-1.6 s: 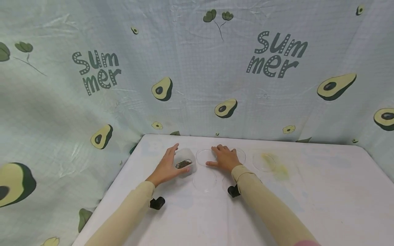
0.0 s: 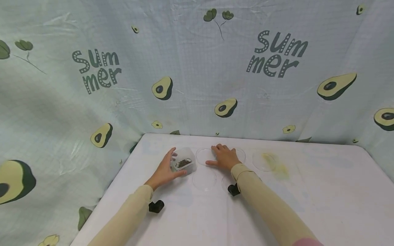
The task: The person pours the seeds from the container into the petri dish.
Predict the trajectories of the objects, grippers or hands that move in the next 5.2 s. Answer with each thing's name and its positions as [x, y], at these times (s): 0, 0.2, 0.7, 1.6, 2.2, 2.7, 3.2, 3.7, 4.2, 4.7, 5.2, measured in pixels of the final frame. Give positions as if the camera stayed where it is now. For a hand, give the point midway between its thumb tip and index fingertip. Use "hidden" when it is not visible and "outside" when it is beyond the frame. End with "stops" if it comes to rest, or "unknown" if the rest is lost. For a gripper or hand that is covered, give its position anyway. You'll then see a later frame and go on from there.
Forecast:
small clear plastic container: [183, 161] [184, 161] [183, 161] [185, 158] [185, 156] [185, 155] [186, 154] [187, 152] [189, 151] [191, 150] [192, 150]
left hand: [178, 159] [178, 158] [179, 159] [179, 154] [180, 153] [180, 152] [181, 150] [182, 149] [185, 148] stops

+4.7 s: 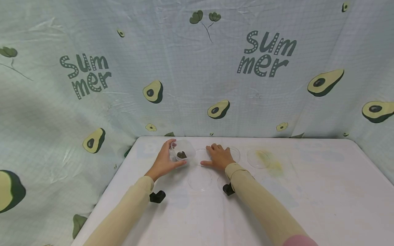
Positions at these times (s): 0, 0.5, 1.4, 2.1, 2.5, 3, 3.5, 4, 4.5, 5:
small clear plastic container: [182, 153] [184, 153] [186, 152] [187, 152] [188, 152] [189, 151] stops
left hand: [179, 150] [179, 149] [182, 149] [184, 148] [184, 149] [185, 148] [186, 147] [187, 147] stops

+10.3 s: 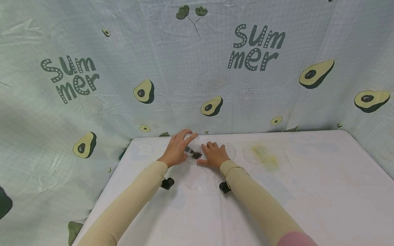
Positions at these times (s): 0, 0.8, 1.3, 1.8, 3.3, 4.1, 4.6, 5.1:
small clear plastic container: [190, 146] [191, 145] [190, 145] [187, 145] [181, 146] [177, 148] [175, 150] [175, 151]
left hand: [190, 144] [190, 144] [189, 144] [186, 145] [176, 145] [172, 145] [170, 147] [169, 147]

